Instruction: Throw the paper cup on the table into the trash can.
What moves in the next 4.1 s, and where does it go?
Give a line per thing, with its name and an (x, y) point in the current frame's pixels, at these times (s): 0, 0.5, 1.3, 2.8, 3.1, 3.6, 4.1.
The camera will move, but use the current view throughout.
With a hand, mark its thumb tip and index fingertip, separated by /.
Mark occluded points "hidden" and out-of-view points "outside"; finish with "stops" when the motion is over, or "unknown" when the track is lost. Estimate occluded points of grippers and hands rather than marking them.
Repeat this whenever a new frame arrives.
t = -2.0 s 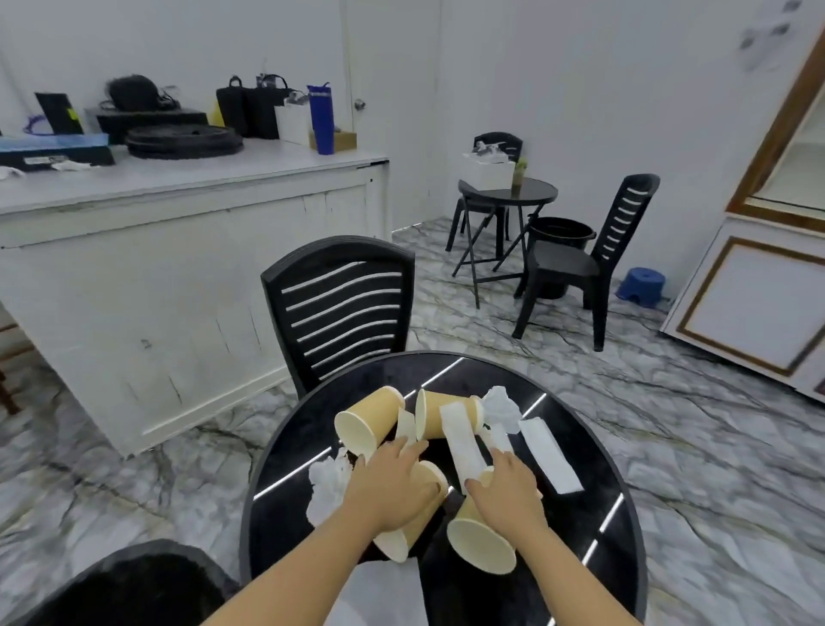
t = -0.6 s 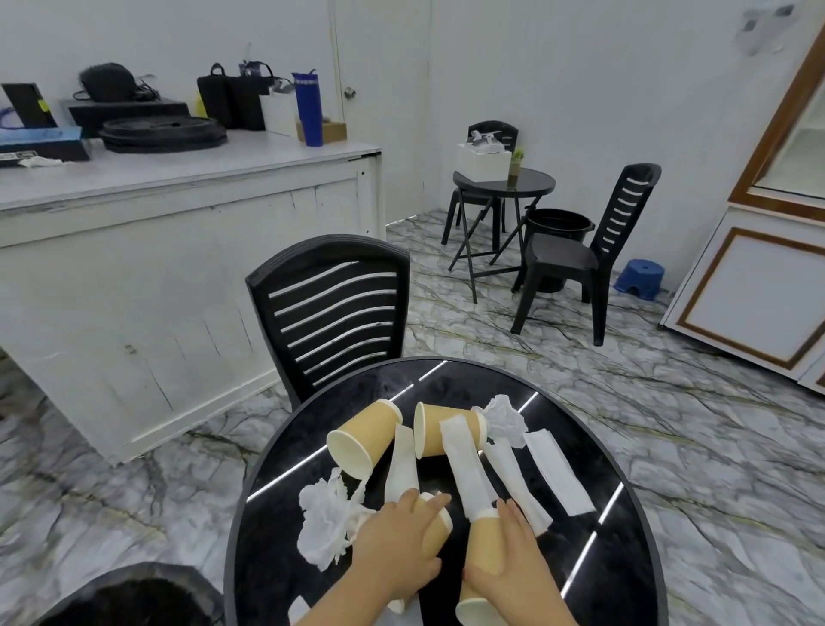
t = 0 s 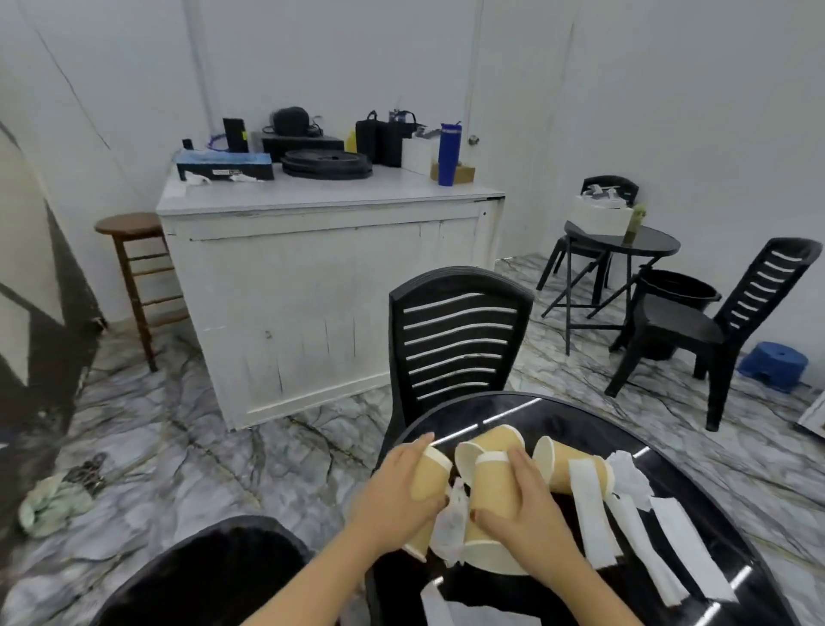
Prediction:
tan paper cup: (425, 497) (86, 552) outside hidden hidden hidden hidden
tan paper cup: (495, 510) (174, 514) outside hidden hidden hidden hidden
left hand: (447, 488)/(433, 427) (134, 526)/(114, 464) outside/(86, 605) (342, 468)/(331, 413) (473, 454)/(454, 398) (526, 433)/(516, 394) (516, 437)/(516, 411)
right hand: (471, 507)/(509, 437) (154, 518)/(208, 427) outside/(208, 576) (375, 461)/(417, 406) (504, 454)/(547, 410) (571, 442)/(603, 408) (542, 437)/(566, 415)

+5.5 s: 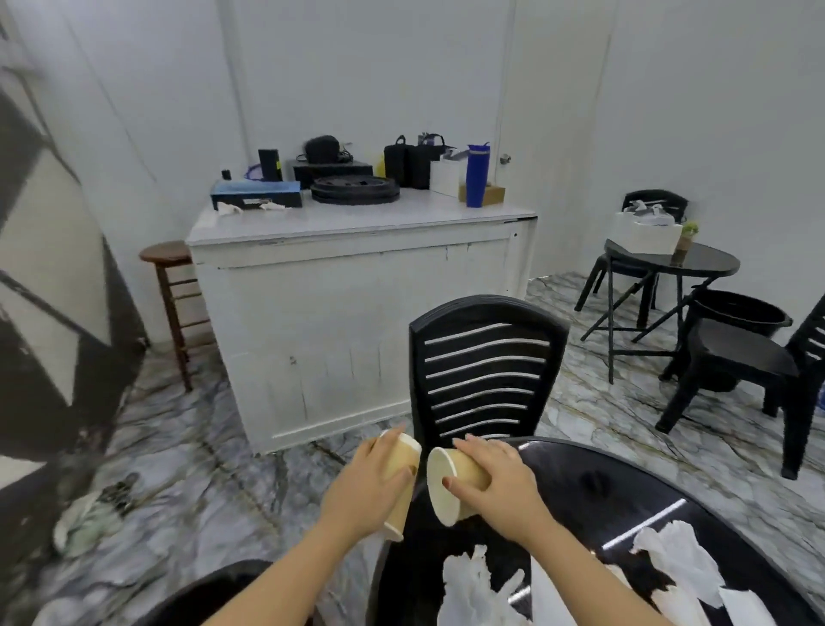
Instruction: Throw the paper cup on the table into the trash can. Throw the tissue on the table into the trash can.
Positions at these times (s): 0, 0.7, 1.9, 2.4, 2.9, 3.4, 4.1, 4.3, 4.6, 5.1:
tan paper cup: (397, 484) outside outside stops
tan paper cup: (459, 484) (142, 613) outside stops
folded white tissue strip: (547, 594) (547, 594) (547, 594) (547, 594) (547, 594) (547, 594) (556, 592) (551, 597) (560, 579) (480, 509)
folded white tissue strip: (616, 578) (616, 578) (616, 578) (616, 578) (616, 578) (616, 578) (613, 602) (611, 601) (605, 600) (510, 496)
left hand: (411, 460)/(403, 416) outside outside (207, 561)/(206, 504) (444, 554)/(442, 493) (603, 592)/(591, 526) (574, 569)/(553, 550) (567, 562)/(551, 571) (585, 551)/(570, 512) (488, 463)/(480, 428)
right hand: (445, 475)/(453, 433) (82, 619)/(114, 560) outside (257, 556)/(291, 495) (506, 582)/(536, 529) (610, 616)/(628, 562) (618, 593)/(615, 588) (629, 588)/(612, 586) (607, 577)/(596, 544) (512, 487)/(508, 455)

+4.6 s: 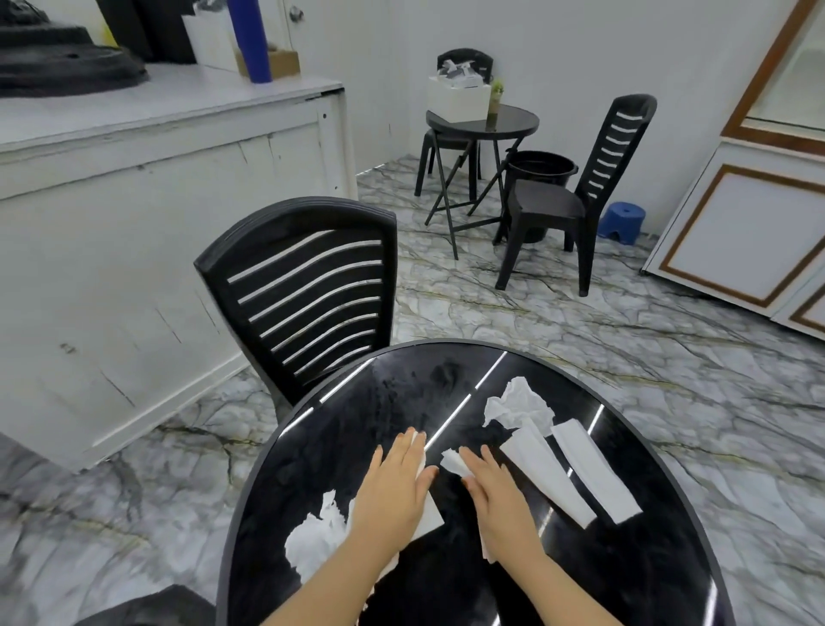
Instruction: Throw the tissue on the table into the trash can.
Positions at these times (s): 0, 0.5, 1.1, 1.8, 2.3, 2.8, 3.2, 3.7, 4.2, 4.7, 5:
folded white tissue strip: (420, 501) (307, 490) outside outside stops
folded white tissue strip: (467, 488) (355, 439) outside outside stops
crumpled white tissue: (317, 540) (317, 540) (317, 540) (317, 540) (317, 540) (317, 540) (317, 540) (317, 540) (345, 552) (340, 566) (344, 577)
left hand: (437, 466)/(423, 422) (306, 429)/(291, 385) outside outside outside (201, 594)/(206, 486) (324, 595)/(342, 476) outside/(386, 528) (378, 607)/(389, 553) (372, 618)/(390, 549) (367, 602)/(384, 561)
right hand: (464, 471)/(449, 447) (346, 440)/(336, 402) outside outside outside/(90, 594) (270, 525)/(316, 439) (407, 565)/(465, 490) outside outside outside/(448, 598) outside/(451, 603)

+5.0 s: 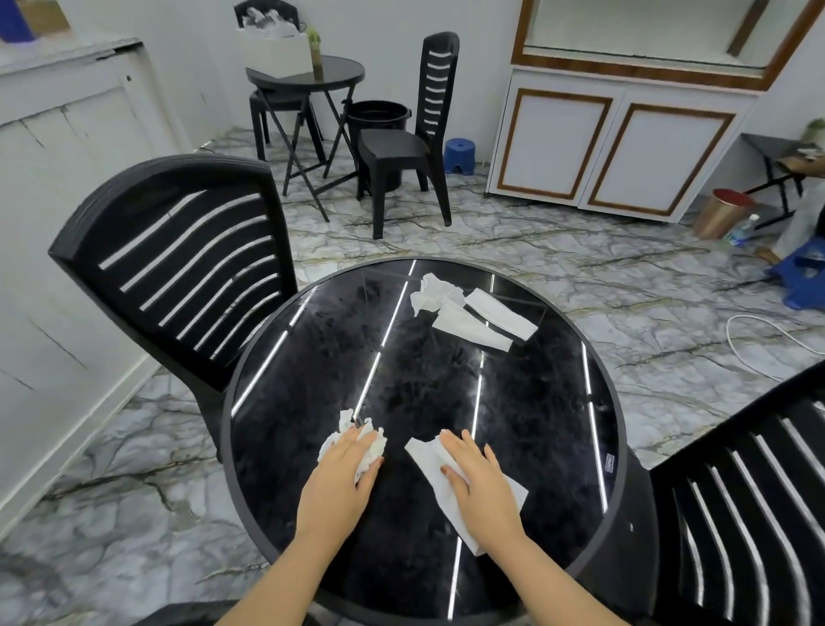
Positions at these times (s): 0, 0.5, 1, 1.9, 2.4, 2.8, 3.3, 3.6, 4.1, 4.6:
crumpled white tissue: (353, 447) (215, 465) outside outside stops
large flat white tissue: (462, 488) (296, 477) outside outside stops
folded white tissue strip: (500, 314) (500, 314) (500, 314) (500, 314) (500, 314) (500, 314) (500, 314) (500, 314) (500, 314) (487, 304)
left hand: (378, 458)/(378, 426) (237, 468)/(223, 431) outside outside outside outside (394, 310)/(331, 272) (478, 280)/(435, 249) (480, 294)/(459, 265) (486, 311)/(458, 280)
right hand: (449, 462)/(439, 428) (293, 450)/(270, 412) outside outside outside outside (425, 297)/(431, 253) (496, 284)/(508, 248) (489, 304)/(502, 277) (489, 303)/(493, 275)

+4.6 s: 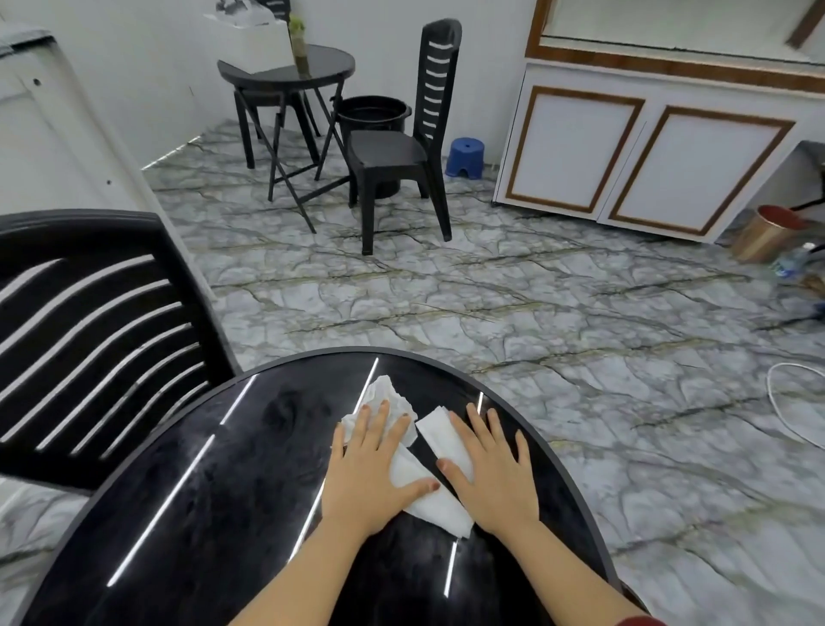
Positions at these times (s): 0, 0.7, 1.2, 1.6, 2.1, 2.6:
crumpled tissue and tissue strip bunch: (400, 452) (386, 519) (232, 608) outside hidden outside
folded white tissue strip: (446, 443) (454, 448) (294, 518) outside outside outside
left hand: (436, 476)/(405, 406) (410, 531)/(417, 507) (246, 618)/(243, 589) outside unknown
right hand: (444, 456)/(457, 403) (464, 464)/(454, 431) (311, 543)/(270, 533) outside outside outside

